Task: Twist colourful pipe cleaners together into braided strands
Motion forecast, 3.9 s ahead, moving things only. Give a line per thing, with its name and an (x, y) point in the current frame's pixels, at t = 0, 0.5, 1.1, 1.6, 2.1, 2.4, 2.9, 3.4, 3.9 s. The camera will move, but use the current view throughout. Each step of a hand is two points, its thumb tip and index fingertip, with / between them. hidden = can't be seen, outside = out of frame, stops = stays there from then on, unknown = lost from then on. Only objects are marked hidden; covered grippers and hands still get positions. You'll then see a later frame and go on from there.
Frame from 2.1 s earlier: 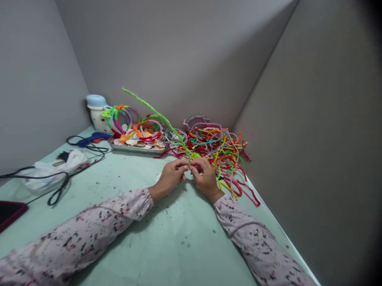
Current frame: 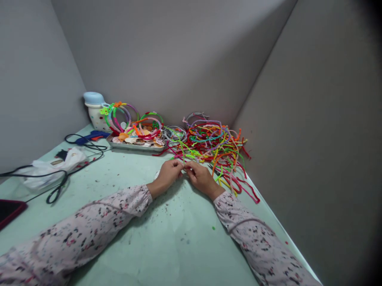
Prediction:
left hand: (183, 166)/(184, 171) (181, 169)/(182, 172) (183, 169)/(183, 172) (183, 167)/(183, 171) (182, 168)/(181, 172) (183, 168)/(181, 172) (185, 164)/(183, 162) (184, 165)/(188, 162) (184, 165)/(189, 162)

